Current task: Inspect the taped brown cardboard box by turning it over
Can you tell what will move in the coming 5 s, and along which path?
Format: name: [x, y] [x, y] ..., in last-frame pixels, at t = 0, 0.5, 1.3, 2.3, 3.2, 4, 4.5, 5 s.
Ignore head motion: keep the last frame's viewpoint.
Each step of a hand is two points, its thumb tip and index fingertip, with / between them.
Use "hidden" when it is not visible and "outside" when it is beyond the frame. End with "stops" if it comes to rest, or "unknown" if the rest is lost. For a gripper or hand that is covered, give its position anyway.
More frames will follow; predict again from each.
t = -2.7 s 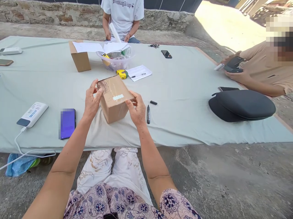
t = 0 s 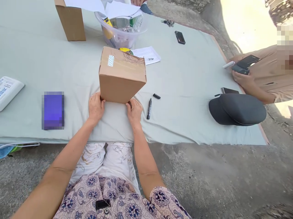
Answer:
taped brown cardboard box with scribbles: [121, 74] [120, 76] [119, 84] [117, 84] [121, 90] [117, 91] [111, 98] [112, 99]
left hand: [104, 100]/[103, 96] [102, 100]/[101, 94] [113, 104]/[101, 89] [106, 110]/[103, 99] [115, 112]/[113, 104] [112, 115]/[115, 109] [126, 130]/[128, 122] [118, 124]/[115, 114]
right hand: [128, 102]/[126, 101] [131, 107]/[132, 99] [117, 101]/[133, 94] [138, 106]/[135, 100] [128, 116]/[138, 102] [134, 111]/[130, 103] [142, 104]/[139, 99] [131, 113]/[138, 97]

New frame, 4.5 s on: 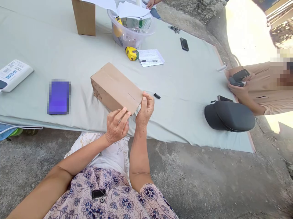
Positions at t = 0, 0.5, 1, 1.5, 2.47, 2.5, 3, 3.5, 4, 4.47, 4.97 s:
taped brown cardboard box with scribbles: [116, 90] [117, 90] [117, 89] [119, 89] [119, 91] [118, 91] [121, 97] [122, 102] [119, 97] [118, 87] [121, 85]
left hand: [127, 121]/[130, 113] [121, 114]/[120, 102] [107, 94]/[92, 79] [107, 98]/[94, 86] [102, 101]/[94, 89] [102, 101]/[94, 90] [94, 96]/[91, 90] [93, 97]/[95, 92] [105, 108]/[107, 95] [119, 110]/[125, 101] [123, 114]/[120, 94]
right hand: [145, 98]/[142, 94] [134, 105]/[142, 91] [140, 101]/[141, 88] [118, 100]/[140, 90] [144, 106]/[144, 96] [144, 106]/[144, 96] [144, 115]/[145, 107] [142, 120]/[145, 114] [142, 119]/[151, 113] [140, 114]/[146, 106] [131, 105]/[139, 90]

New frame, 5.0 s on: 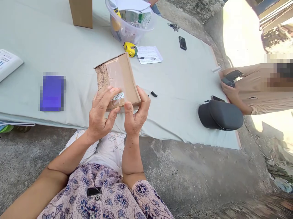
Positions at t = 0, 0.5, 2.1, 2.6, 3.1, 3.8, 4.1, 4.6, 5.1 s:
taped brown cardboard box with scribbles: [118, 82] [119, 83] [121, 87] [124, 90] [125, 88] [126, 86] [118, 85] stops
left hand: [120, 111]/[116, 90] [114, 109]/[97, 81] [120, 115]/[114, 94] [125, 119]/[120, 99] [133, 130]/[134, 115] [112, 92]/[114, 86] [103, 94]/[104, 91] [104, 96]/[104, 93] [102, 100]/[104, 92]
right hand: [128, 102]/[136, 87] [131, 104]/[139, 88] [131, 112]/[144, 94] unknown

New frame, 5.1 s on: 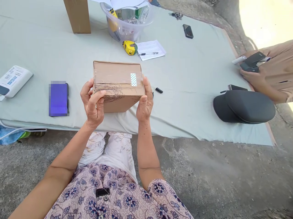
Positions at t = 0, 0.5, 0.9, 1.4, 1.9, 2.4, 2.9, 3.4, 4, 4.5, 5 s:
taped brown cardboard box with scribbles: [118, 86] [116, 81] [119, 78] [117, 86] [117, 85] [117, 83] [116, 85] [116, 86] [116, 87] [117, 84] [115, 78]
left hand: [102, 102]/[104, 94] [104, 106]/[98, 93] [104, 107]/[96, 99] [102, 108]/[99, 99] [112, 107]/[99, 86] [111, 103]/[101, 87] [110, 104]/[103, 91] [108, 104]/[98, 89] [108, 104]/[98, 90] [106, 105]/[101, 93] unknown
right hand: [144, 96]/[139, 79] [126, 105]/[125, 98] [128, 107]/[131, 98] [128, 107]/[132, 103] [119, 103]/[135, 90] [121, 103]/[137, 92] [120, 105]/[138, 94] [119, 107]/[127, 99] [119, 107]/[126, 100] [125, 108]/[138, 98] [129, 99]/[130, 95]

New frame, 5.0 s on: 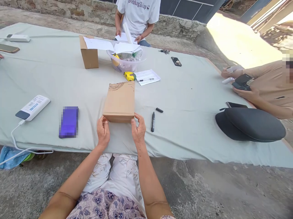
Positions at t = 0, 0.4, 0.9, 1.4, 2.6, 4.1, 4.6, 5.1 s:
taped brown cardboard box with scribbles: [119, 102] [127, 102] [121, 101] [118, 100] [118, 103] [120, 106] [117, 105] [117, 106]
right hand: [132, 120]/[133, 116] [137, 122]/[142, 113] [127, 121]/[126, 115] [126, 115]/[127, 105] [123, 123]/[123, 114] [126, 125]/[131, 111] [119, 128]/[126, 117] [120, 128]/[126, 118]

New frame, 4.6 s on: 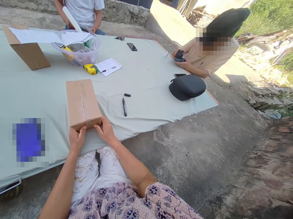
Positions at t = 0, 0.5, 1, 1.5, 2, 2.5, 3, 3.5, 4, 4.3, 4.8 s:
taped brown cardboard box with scribbles: [83, 104] [84, 104] [85, 104] [86, 102] [83, 100] [86, 100] [88, 100] [87, 101] [98, 99] [91, 98] [93, 97]
left hand: [85, 125]/[82, 124] [85, 125]/[81, 122] [87, 126]/[82, 121] [88, 126]/[87, 133] [76, 122]/[57, 107] [77, 121]/[75, 117] [79, 125]/[76, 117] [79, 126]/[77, 119] [87, 125]/[88, 127] [80, 126]/[81, 129] [83, 127]/[83, 119]
right hand: [93, 125]/[97, 112] [94, 125]/[97, 114] [95, 126]/[99, 114] [100, 119]/[98, 113] [96, 119]/[91, 115] [103, 115]/[105, 109] [106, 120]/[105, 112] [107, 119]/[105, 113] [111, 117]/[109, 114] [106, 114]/[101, 110] [103, 121]/[104, 114]

